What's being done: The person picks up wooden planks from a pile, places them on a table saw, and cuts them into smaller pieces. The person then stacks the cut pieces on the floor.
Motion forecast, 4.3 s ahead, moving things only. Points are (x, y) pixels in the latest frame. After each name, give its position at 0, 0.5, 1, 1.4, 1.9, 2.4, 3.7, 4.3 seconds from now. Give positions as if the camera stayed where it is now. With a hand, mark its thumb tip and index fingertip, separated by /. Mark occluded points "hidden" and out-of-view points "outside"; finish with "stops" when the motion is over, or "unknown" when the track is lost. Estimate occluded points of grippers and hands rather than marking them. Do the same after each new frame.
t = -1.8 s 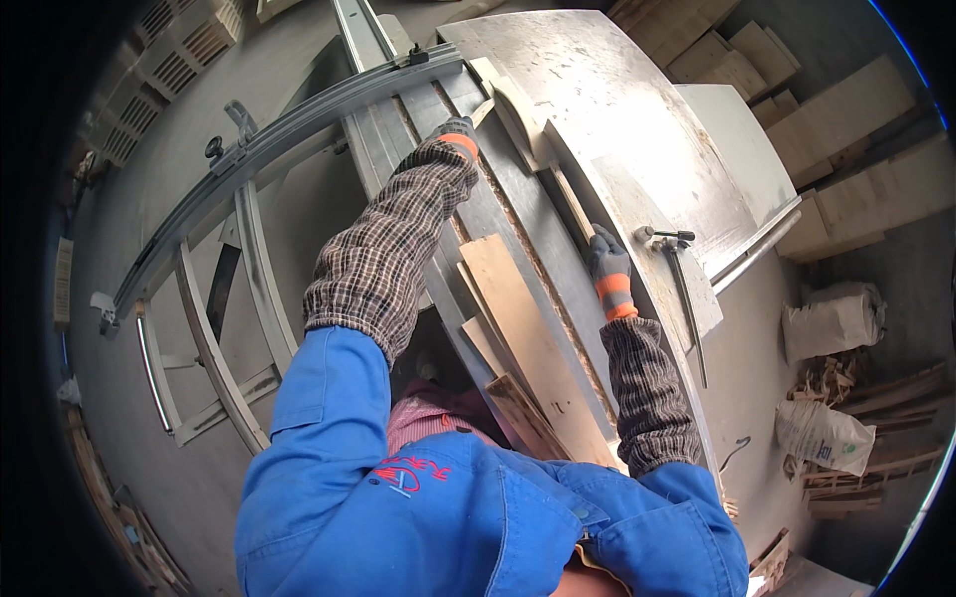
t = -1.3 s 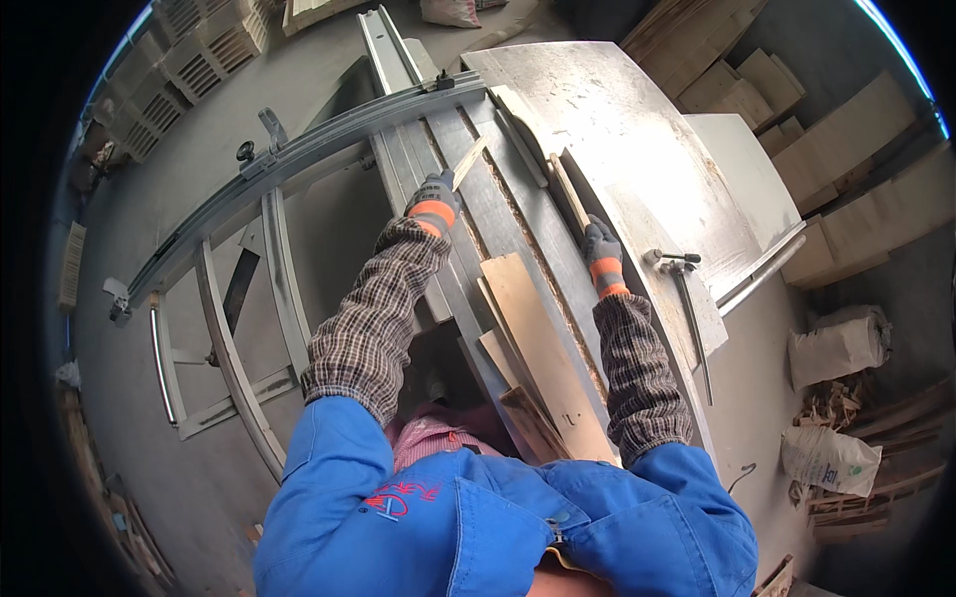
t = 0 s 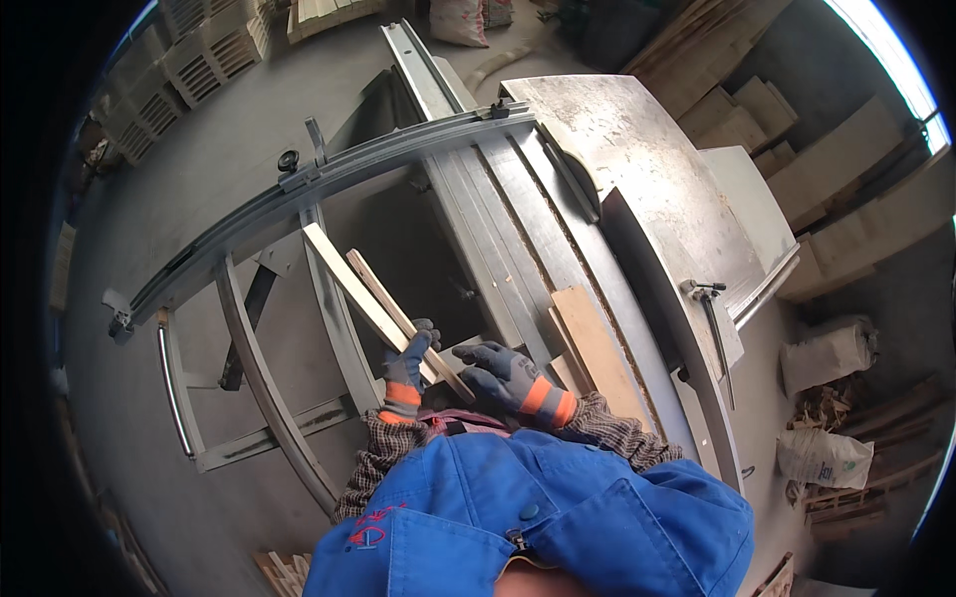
pale square wooden stick: (366, 301) (282, 346) (280, 378) (284, 356) (289, 364) (351, 566) outside outside
thin tan wooden stick: (406, 324) (311, 356) (313, 384) (317, 365) (325, 372) (382, 552) outside outside
bunch of light sawn slats: (575, 154) (575, 154) (560, 156) (563, 128) (528, 37) (311, 464) hidden hidden
left hand: (425, 331)/(424, 321) (329, 359)/(321, 356) (331, 380)/(325, 379) (336, 367)/(325, 366) (348, 375)/(323, 373) (394, 541)/(388, 553) outside outside
right hand: (471, 379)/(459, 351) (567, 117)/(584, 106) (542, 131)/(552, 122) (546, 96)/(557, 83) (574, 4)/outside (292, 326)/(238, 294) outside (391, 534)/(387, 523)

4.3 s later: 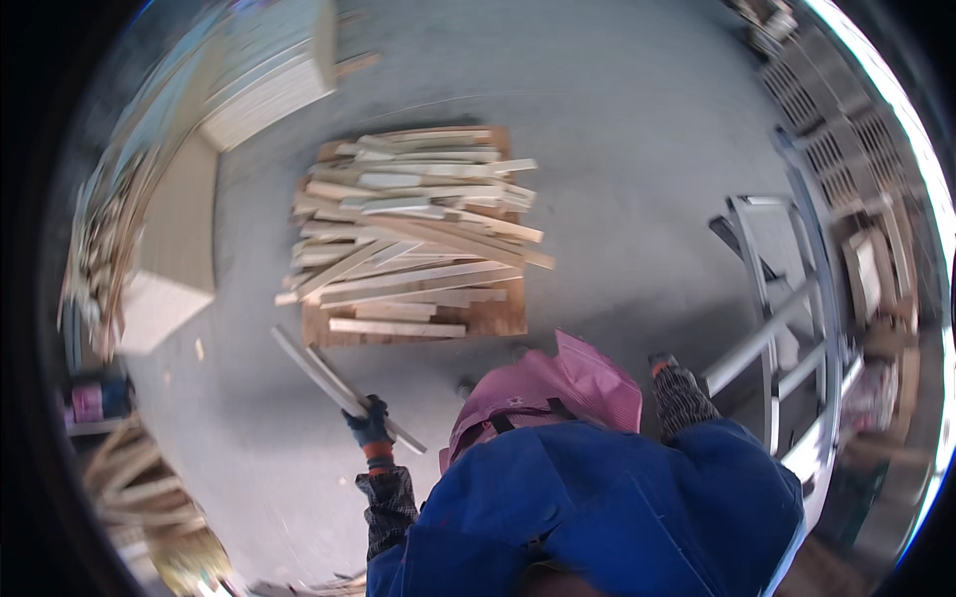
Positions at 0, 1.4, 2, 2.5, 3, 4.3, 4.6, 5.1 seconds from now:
pale square wooden stick: (318, 373) (741, 416) (783, 482) (772, 486) (766, 525) (754, 534) (770, 511) (772, 492)
thin tan wooden stick: (358, 400) (717, 429) (762, 487) (752, 492) (753, 526) (743, 552) (741, 581) (734, 588)
left hand: (374, 404)/(361, 400) (695, 444)/(698, 433) (749, 492)/(758, 486) (741, 499)/(746, 490) (742, 530)/(749, 522) (735, 546)/(732, 542) (752, 521)/(749, 516) (753, 501)/(748, 499)
right hand: (643, 364)/(646, 360) (697, 464)/(697, 453) (740, 547)/(737, 548) (722, 555)/(719, 558) (718, 562)/(717, 564) (729, 558)/(719, 556) (722, 585)/(721, 591) (725, 580)/(730, 585)

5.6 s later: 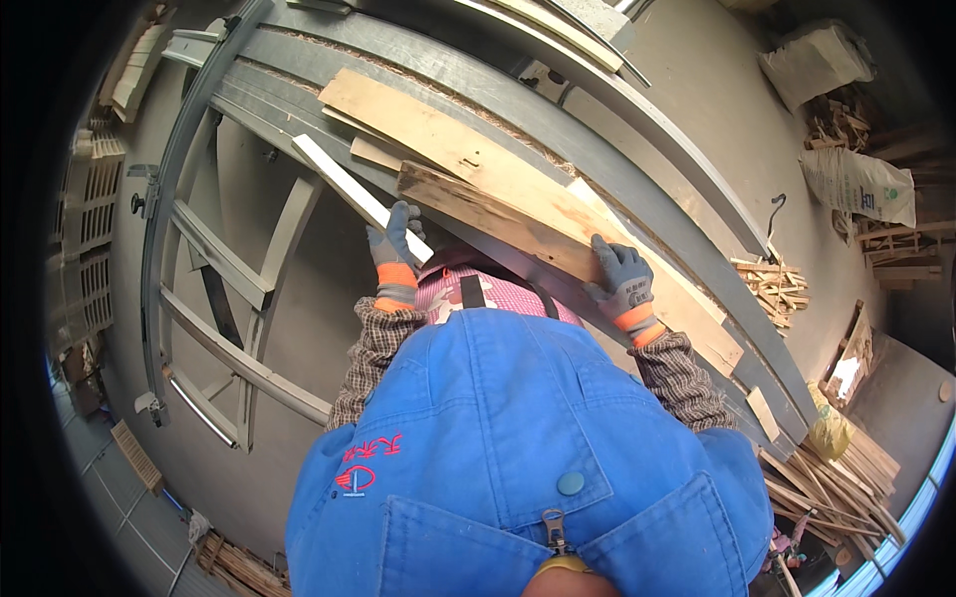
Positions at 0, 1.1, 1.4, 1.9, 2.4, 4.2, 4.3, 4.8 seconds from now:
pale square wooden stick: (360, 197) (544, 212) (529, 203) stops
dark-stained knotty plank: (508, 224) (645, 132) (629, 133) (513, 119) (446, 78) (273, 205) (274, 204) (268, 193)
left hand: (400, 201)/(404, 206) (490, 206)/(496, 184) (498, 189)/(499, 141) (515, 137)/(504, 105) (402, 81)/(405, 77) (244, 205)/(248, 206) (250, 202)/(254, 203) (249, 188)/(253, 189)
right hand: (591, 286)/(599, 238) (682, 215)/(620, 191) (654, 202)/(599, 180) (516, 145)/(476, 156) (612, 122)/(606, 119) outside outside unknown

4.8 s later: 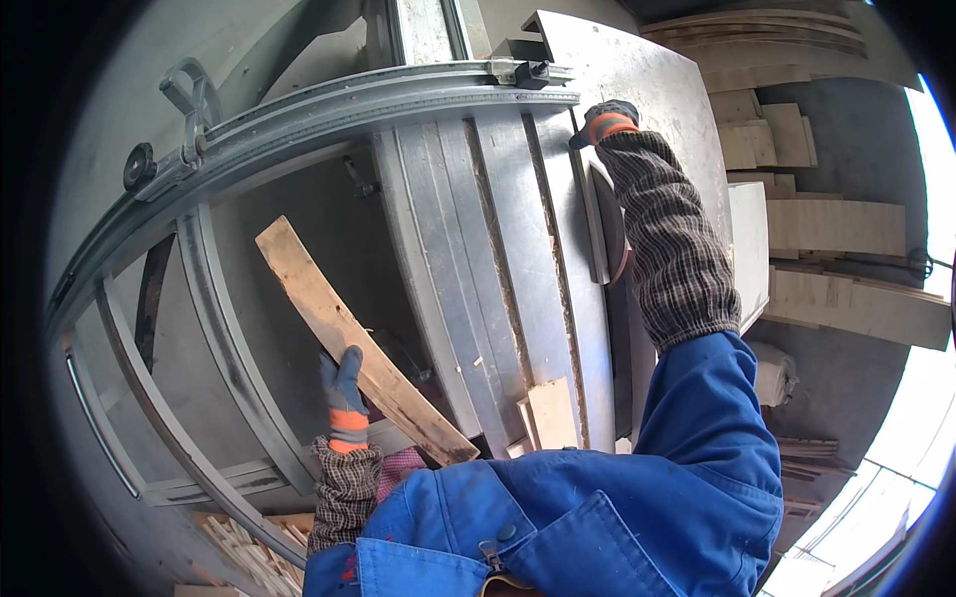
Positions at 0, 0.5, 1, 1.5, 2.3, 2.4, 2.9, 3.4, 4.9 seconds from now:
thin wooden offcut strip: (587, 206) (578, 192) (617, 342) (635, 459) hidden hidden hidden hidden hidden
dark-stained knotty plank: (356, 351) (356, 352) (341, 359) (390, 414) (510, 472) (501, 482) (544, 490) (603, 473) (597, 411)
left hand: (352, 351)/(343, 334) (350, 349)/(337, 331) (333, 357)/(323, 333) (389, 412)/(372, 379) (536, 482)/(518, 444) (525, 491)/(510, 454) (560, 497)/(548, 467) (607, 473)/(599, 455) (595, 400)/(590, 381)

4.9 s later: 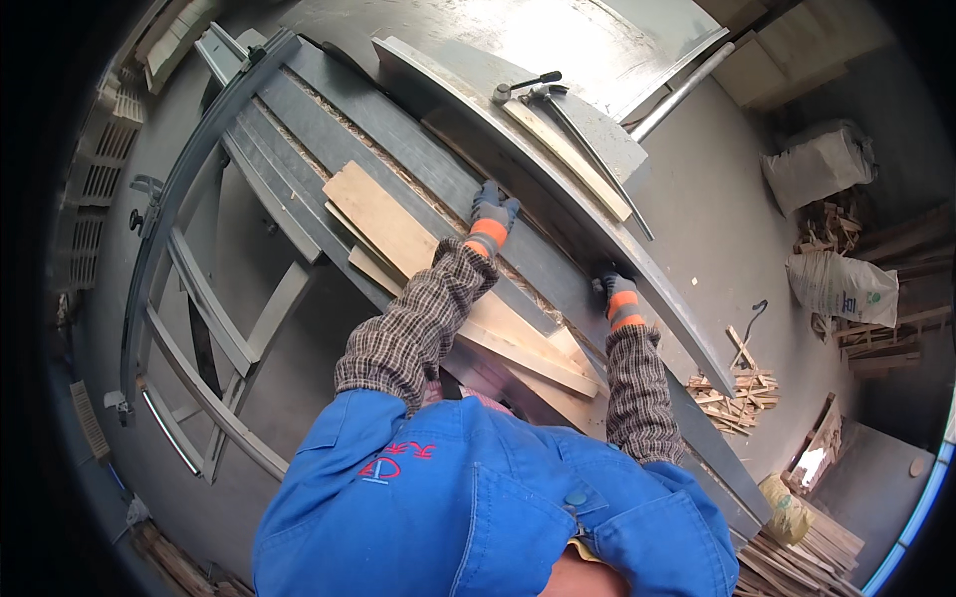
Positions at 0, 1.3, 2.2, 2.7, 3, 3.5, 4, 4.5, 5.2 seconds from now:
dark-stained knotty plank: (530, 213) (521, 220) (515, 204) (534, 145) (567, 233) (535, 218) (528, 210) (521, 200) (498, 173)
left hand: (513, 201)/(494, 184) (493, 211)/(504, 203) (482, 199)/(521, 178) (536, 197)/(523, 137) (553, 240)/(591, 229) (516, 227)/(506, 205) (527, 213)/(517, 202) (513, 197)/(492, 181) (497, 171)/(466, 157)
right hand: (600, 267)/(599, 276) (610, 319)/(616, 310) (605, 328)/(610, 327) (621, 313)/(624, 298) (733, 313)/(694, 289) (620, 283)/(623, 278) (614, 279)/(617, 282) (591, 267)/(599, 267) (581, 235)/(581, 244)

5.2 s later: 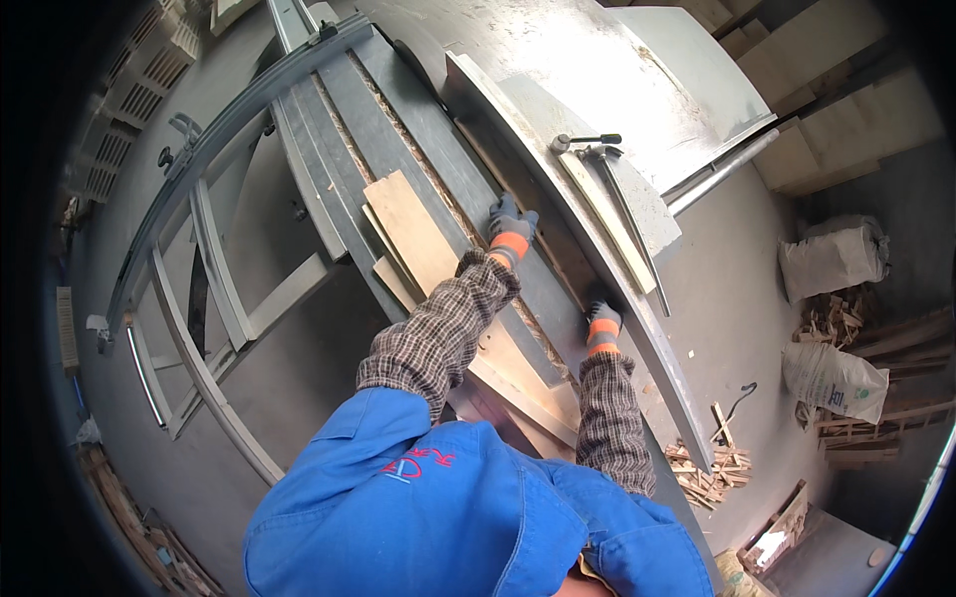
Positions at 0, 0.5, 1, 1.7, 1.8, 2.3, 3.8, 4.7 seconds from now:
dark-stained knotty plank: (532, 216) (535, 215) (593, 299) (546, 251) (552, 254) (551, 228) (511, 184) (503, 174)
left hand: (533, 215)/(506, 194) (533, 231)/(514, 203) (591, 322)/(626, 291) (528, 229)/(517, 226) (534, 241)/(510, 229) (549, 236)/(525, 208) (536, 224)/(508, 184) (533, 214)/(514, 186)
right hand: (597, 293)/(595, 301) (594, 293)/(600, 288) (661, 390)/(679, 381) (625, 346)/(618, 345) (623, 338)/(623, 338) (609, 313)/(607, 329) (566, 254)/(574, 271) (560, 267)/(561, 253)

